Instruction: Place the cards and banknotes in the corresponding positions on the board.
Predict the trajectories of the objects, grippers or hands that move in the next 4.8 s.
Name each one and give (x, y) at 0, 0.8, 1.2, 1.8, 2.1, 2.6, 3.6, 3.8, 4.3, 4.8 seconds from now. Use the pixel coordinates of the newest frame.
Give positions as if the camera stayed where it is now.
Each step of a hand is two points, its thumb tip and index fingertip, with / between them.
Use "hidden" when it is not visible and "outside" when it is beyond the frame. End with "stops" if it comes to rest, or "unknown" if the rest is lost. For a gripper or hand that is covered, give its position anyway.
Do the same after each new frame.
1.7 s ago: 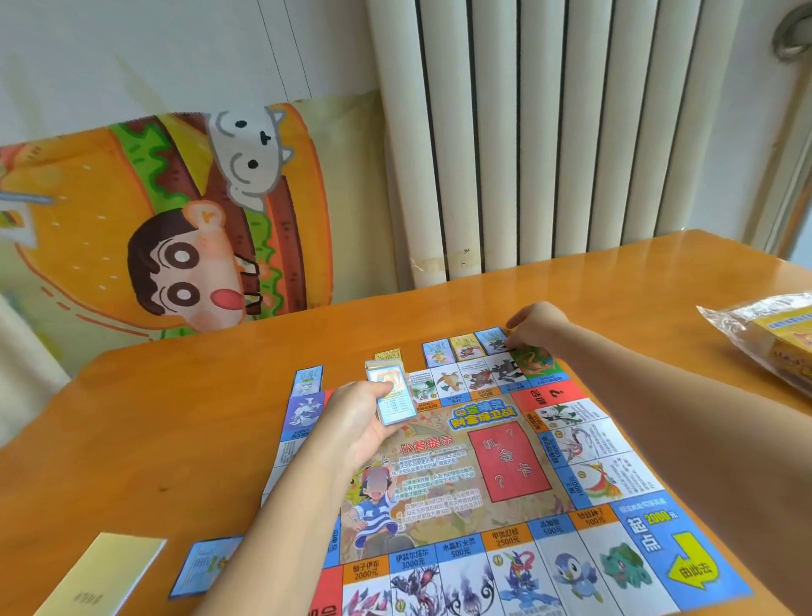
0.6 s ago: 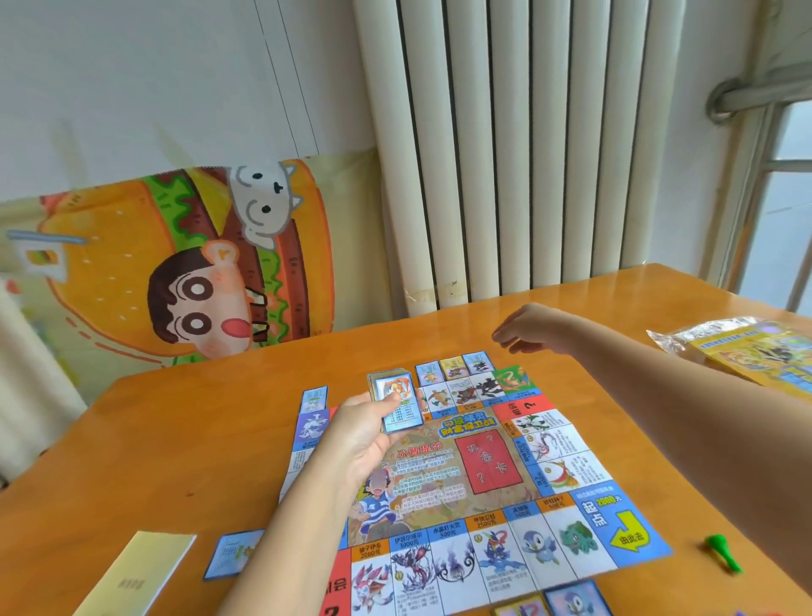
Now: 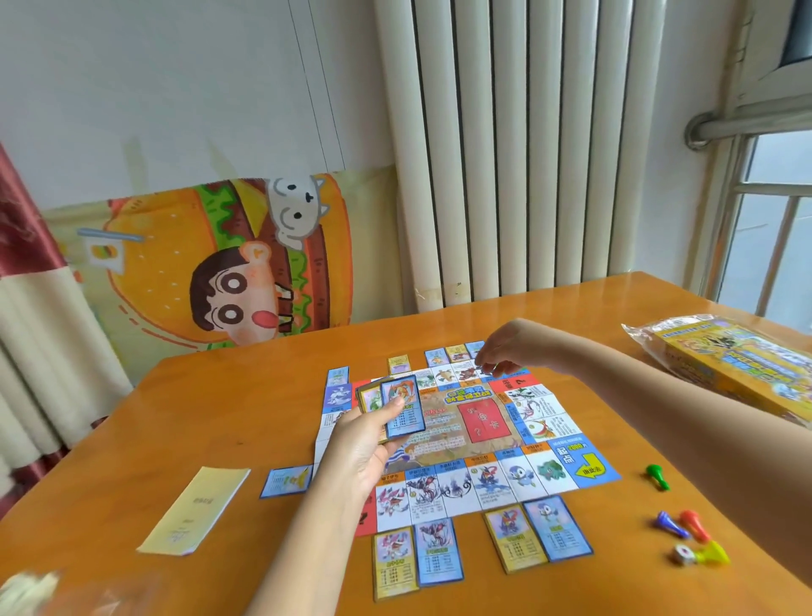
stack of character cards: (391, 405) (374, 406) (371, 409) (369, 419) (369, 429) (412, 469) (406, 475) (409, 478) (419, 416) (419, 351)
blue card with orange creature: (402, 406) (379, 403) (376, 408) (373, 418) (402, 437) (447, 496) (458, 484) (464, 491) (473, 431) (507, 324)
yellow card with green creature: hidden hidden hidden hidden (368, 427) (412, 468) (406, 474) (409, 477) (419, 414) (419, 351)
left hand: (409, 405)/(387, 403) (378, 411)/(374, 403) (376, 414)/(373, 405) (372, 424)/(375, 412) (400, 441)/(393, 424) (440, 494)/(434, 477) (437, 486)/(432, 476) (441, 489)/(436, 478) (438, 423)/(436, 419) (414, 344)/(425, 342)
right hand: (482, 357)/(476, 364) (482, 359)/(462, 345) (478, 359)/(463, 343) (445, 345)/(439, 350) (423, 382)/(420, 392) (461, 477)/(441, 450) (492, 498)/(461, 452) (478, 476)/(468, 455) (484, 421)/(489, 423) (516, 331)/(523, 332)

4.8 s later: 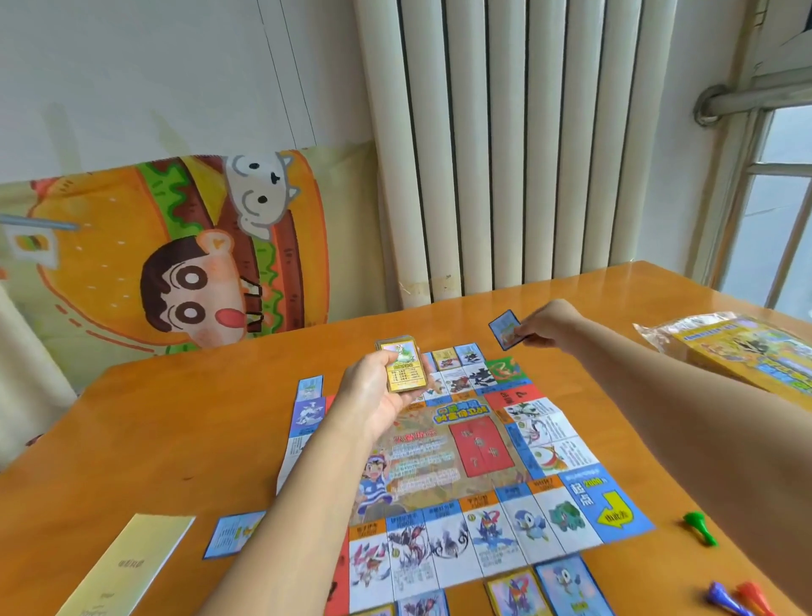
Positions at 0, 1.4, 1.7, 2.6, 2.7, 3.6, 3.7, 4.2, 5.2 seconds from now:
stack of character cards: (403, 365) (414, 377) (416, 376) (403, 464) (391, 457) (363, 353) (368, 357) (367, 368) (375, 371)
blue card with orange creature: (507, 329) (493, 350) stops
yellow card with green creature: (403, 365) (414, 376) (417, 375) (453, 483) (445, 457) (401, 343) (403, 345) (400, 360) (399, 368)
yellow card with red-white creature: hidden hidden hidden (403, 462) (391, 455) (363, 353) (368, 357) (367, 368) hidden
left hand: (396, 358)/(410, 353) (410, 373)/(423, 371) (417, 376)/(419, 371) (466, 465)/(426, 453) (429, 472)/(412, 458) (363, 347)/(373, 354) (368, 354)/(373, 365) (367, 365)/(368, 373) (364, 364)/(365, 369)
right hand: (515, 334)/(523, 334) (499, 346)/(511, 352) (507, 320)/(512, 322) (451, 457)/(427, 440) (449, 439)/(421, 428) (408, 341)/(425, 342) (409, 345)/(428, 343) (403, 355)/(424, 350) (405, 364)/(427, 356)

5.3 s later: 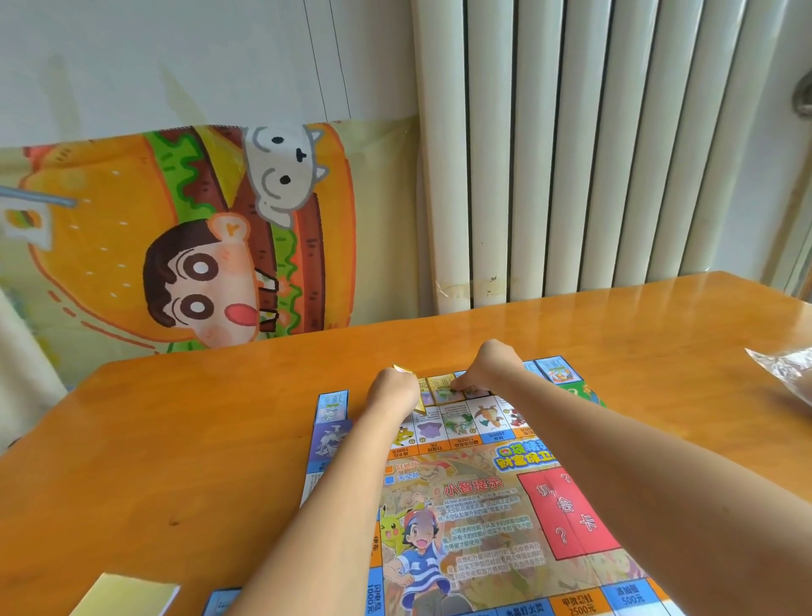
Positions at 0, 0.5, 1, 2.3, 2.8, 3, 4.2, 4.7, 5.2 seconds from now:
stack of character cards: (414, 389) (392, 363) (379, 403) (194, 574) (158, 600) (170, 598) (140, 586) (131, 585) (131, 596)
yellow card with red-white creature: hidden (394, 363) (417, 422) (444, 484) (374, 466) (368, 462) (257, 488) (265, 493) (263, 499)
yellow Eevee card: hidden hidden hidden (197, 568) (161, 593) (175, 589) (142, 579) (134, 577) (134, 588)
left hand: (402, 381)/(401, 387) (388, 361)/(393, 367) (434, 424)/(413, 411) (206, 590)/(228, 554) (163, 607)/(192, 575) (174, 604)/(202, 569) (141, 591)/(167, 561) (134, 586)/(158, 552) (136, 592)/(162, 561)
right hand: (449, 384)/(478, 375) (452, 366)/(469, 371) (433, 381)/(439, 399) (468, 484)/(451, 450) (427, 477)/(385, 453) (415, 464)/(378, 450) (260, 478)/(273, 459) (264, 469)/(285, 448) (274, 498)/(276, 480)

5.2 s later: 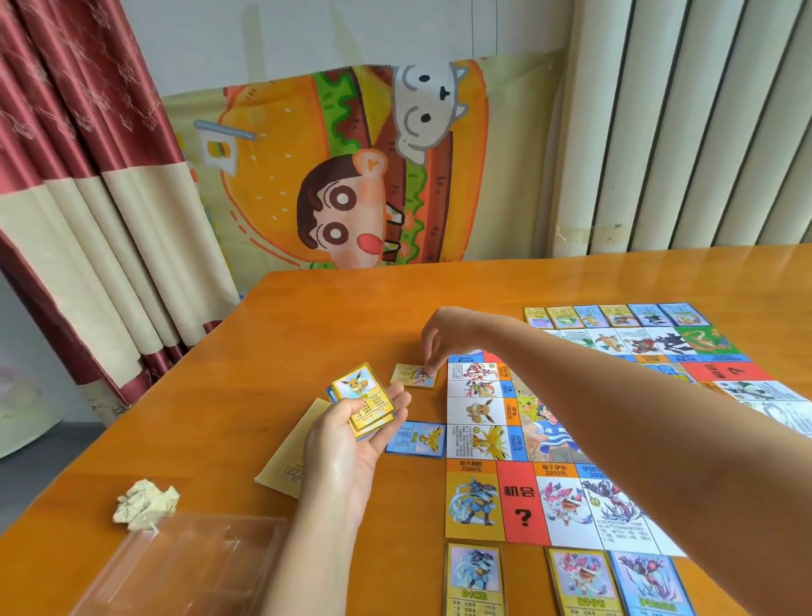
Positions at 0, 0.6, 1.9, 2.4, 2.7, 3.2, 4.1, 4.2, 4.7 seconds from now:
stack of character cards: (362, 400) (364, 405) (378, 400) (361, 414) (367, 409) (379, 416) (378, 422) (377, 421) (384, 409)
yellow Eevee card: (363, 396) (366, 401) (423, 404) (427, 366) (413, 393) (414, 408) (419, 411) stops
yellow Bulbasaur card: hidden hidden (381, 402) (362, 416) (369, 413) hidden hidden hidden (386, 412)
left hand: (363, 400)/(379, 383) (366, 405)/(384, 392) (414, 409)/(405, 392) (354, 414)/(370, 407) (360, 414)/(379, 415) (374, 419)/(389, 432) (373, 429)/(383, 437) (373, 428)/(382, 438) (379, 406)/(398, 415)
right hand: (425, 375)/(424, 364) (423, 378)/(417, 361) (405, 382)/(396, 363) (440, 361)/(445, 361) (421, 383)/(428, 376) (422, 402)/(421, 386) (430, 404)/(424, 391) (430, 403)/(424, 391) (430, 364)/(420, 362)

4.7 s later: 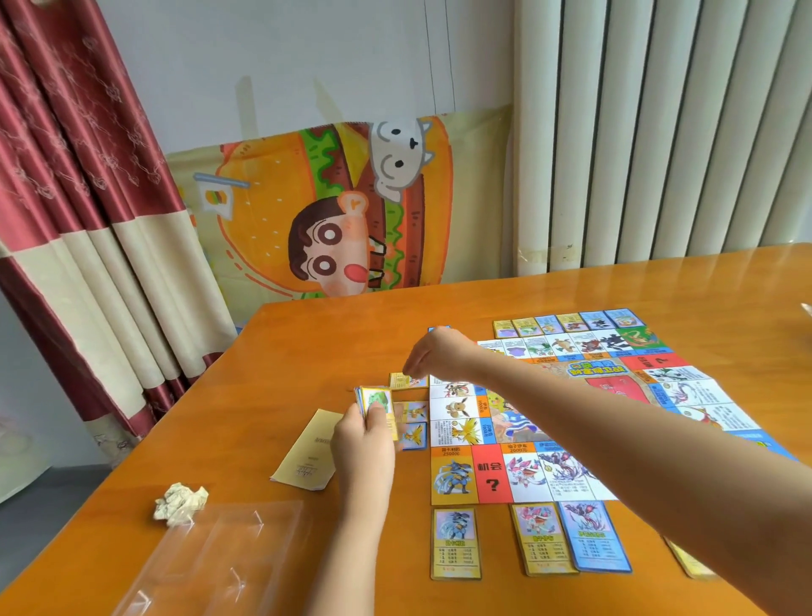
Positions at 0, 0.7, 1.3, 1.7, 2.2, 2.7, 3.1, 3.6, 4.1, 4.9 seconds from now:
stack of character cards: (377, 409) (496, 412) (574, 443) (731, 507) (729, 547) (704, 506) (632, 464) (607, 436) (523, 438) (388, 422)
yellow Bulbasaur card: (378, 409) (544, 435) outside (811, 518) (790, 530) stops
blue card with pink serpent: hidden (502, 413) (585, 447) (742, 510) (738, 550) (715, 509) (648, 469) (662, 467) (701, 483) (607, 483)
yellow card with black-green creature: hidden hidden hidden hidden hidden hidden hidden hidden (523, 438) (394, 423)
left hand: (373, 407)/(389, 413) (542, 430)/(536, 407) (579, 438)/(596, 435) (750, 493)/(752, 522) (745, 529)/(701, 554) (720, 487)/(711, 510) (646, 457)/(655, 451) (650, 451)/(651, 434) (525, 424)/(552, 423) (401, 412)/(406, 399)
right hand: (413, 370)/(405, 370) (560, 422)/(566, 434) outside (801, 487)/(785, 481) (778, 501)/(779, 494) (780, 498)/(793, 494) (748, 449)/(746, 468) (679, 447)/(689, 453) (717, 470)/(684, 442) (602, 450)/(610, 463)

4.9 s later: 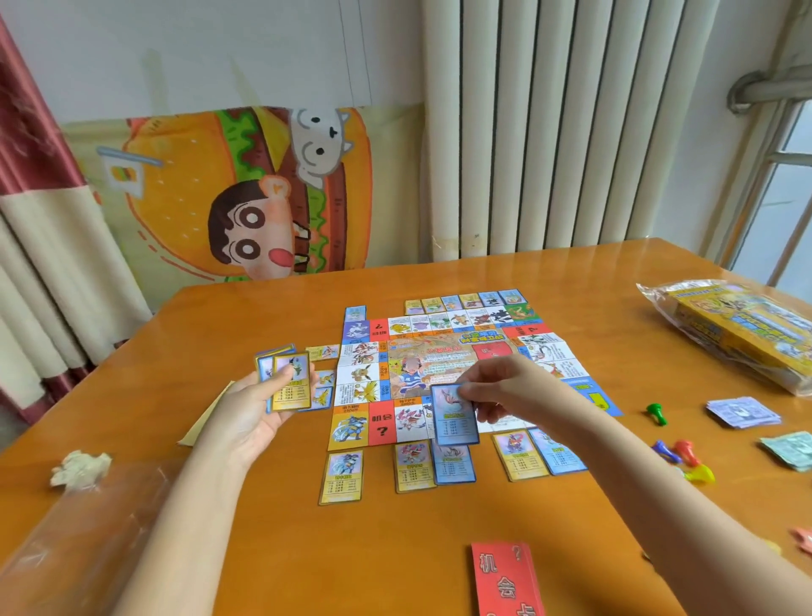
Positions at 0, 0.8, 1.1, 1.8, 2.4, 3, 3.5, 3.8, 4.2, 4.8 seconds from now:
stack of character cards: (284, 380) (293, 392) (303, 391) (411, 361) (482, 349) (507, 351) (485, 330) (482, 325) (500, 328) (500, 340)
blue card with pink serpent: (454, 414) (443, 386) (439, 381) (566, 295) (592, 352) stops
yellow card with black-green creature: (291, 381) (299, 389) (309, 390) (413, 369) (485, 356) (510, 357) (511, 347) (520, 328) (585, 310) (578, 332)
left hand: (296, 371)/(301, 360) (307, 375)/(311, 376) (315, 375)/(320, 379) (417, 352)/(427, 347) (489, 341)/(491, 340) (509, 345)/(519, 344) (506, 341)/(506, 327) (514, 326)/(514, 317) (502, 321)/(507, 317) (502, 333)/(510, 327)
right hand: (458, 392)/(460, 400) (464, 391)/(437, 355) (460, 386)/(437, 358) (565, 291)/(563, 293) (590, 353)/(594, 341) (582, 349)/(590, 338) (562, 300)/(558, 316) (526, 336)/(535, 334) (589, 310)/(586, 302) (577, 329)/(568, 323)

